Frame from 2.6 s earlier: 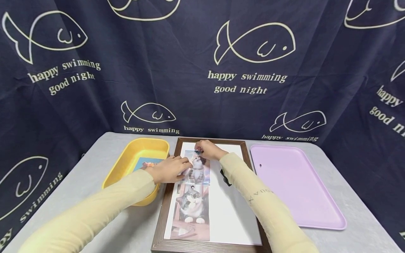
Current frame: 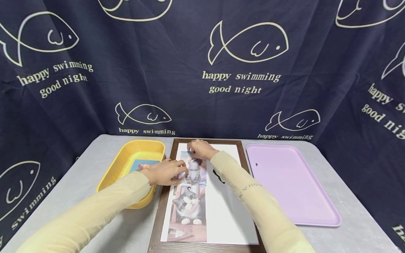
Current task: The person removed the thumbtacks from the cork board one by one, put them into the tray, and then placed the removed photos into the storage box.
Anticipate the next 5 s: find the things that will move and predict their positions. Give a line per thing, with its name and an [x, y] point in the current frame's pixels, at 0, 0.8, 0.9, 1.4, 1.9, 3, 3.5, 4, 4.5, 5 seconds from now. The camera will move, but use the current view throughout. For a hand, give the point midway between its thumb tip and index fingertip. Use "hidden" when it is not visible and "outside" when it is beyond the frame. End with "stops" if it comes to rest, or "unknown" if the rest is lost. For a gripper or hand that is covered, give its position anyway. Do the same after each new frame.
small metal thumbtack: hidden hidden hidden hidden hidden [192, 149] [196, 149] [203, 151] [212, 150] [224, 148]
right hand: [193, 153] [194, 153] [194, 153] [194, 153] [195, 152] [197, 151] [201, 152] [209, 153] [219, 153] [230, 152]

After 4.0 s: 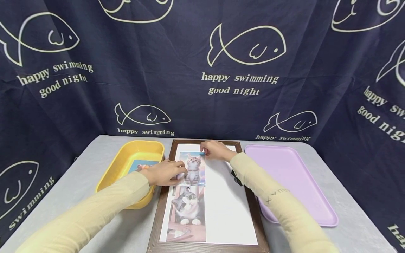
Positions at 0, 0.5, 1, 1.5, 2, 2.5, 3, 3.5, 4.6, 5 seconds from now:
small metal thumbtack: [202, 151] [211, 151] [223, 149] [238, 148] [247, 149] [251, 152] [252, 155] [254, 160] stops
right hand: [208, 154] [218, 154] [229, 152] [244, 151] [254, 153] [258, 156] [259, 157] [259, 154] [237, 152] [227, 155]

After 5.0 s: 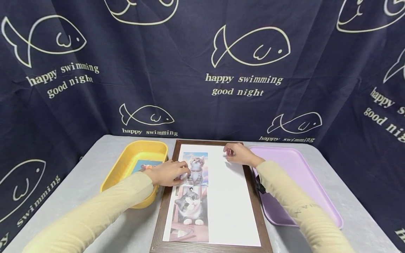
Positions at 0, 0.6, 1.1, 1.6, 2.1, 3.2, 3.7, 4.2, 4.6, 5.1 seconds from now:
left hand: [190, 180] [190, 180] [190, 180] [190, 180] [190, 179] [189, 180] [187, 177] [180, 163] [169, 159] [153, 157]
right hand: [230, 156] [219, 158] [212, 158] [210, 156] stops

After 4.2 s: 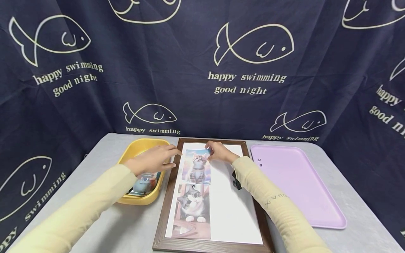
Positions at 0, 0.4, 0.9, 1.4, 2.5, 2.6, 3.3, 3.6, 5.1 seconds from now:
pastel photo of a tabby kitten: [197, 167] [197, 165] [197, 165] [197, 165] [196, 164] [196, 164] [196, 162] [195, 160] [177, 160]
left hand: [182, 161] [172, 157] [156, 154] [141, 151] [125, 157] stops
right hand: [211, 154] [212, 153] [212, 152] [212, 152] [210, 150] [210, 150] [210, 146] [209, 144] [193, 144]

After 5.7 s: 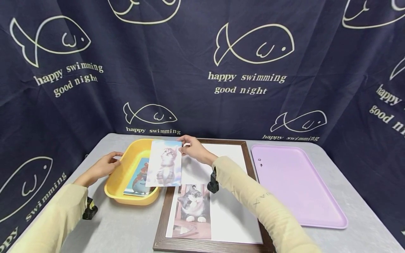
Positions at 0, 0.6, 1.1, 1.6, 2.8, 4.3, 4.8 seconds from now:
pastel photo of a tabby kitten: [165, 163] [152, 165] [148, 162] [146, 164] [146, 173] [146, 177] [146, 177]
right hand: [181, 146] [169, 147] [167, 146] [163, 147] [163, 155] [180, 153] [192, 159]

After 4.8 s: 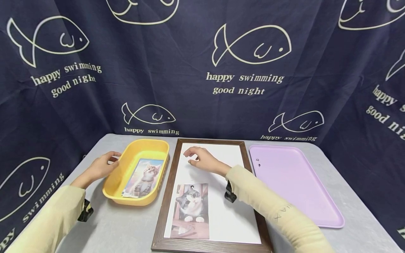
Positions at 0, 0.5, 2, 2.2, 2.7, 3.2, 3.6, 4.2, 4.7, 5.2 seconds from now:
left hand: [122, 160] [123, 155] [165, 169] [168, 173] [172, 180] [174, 186] [177, 192] [181, 202] stops
right hand: [190, 159] [198, 167] [197, 186] [197, 187] [195, 188] stops

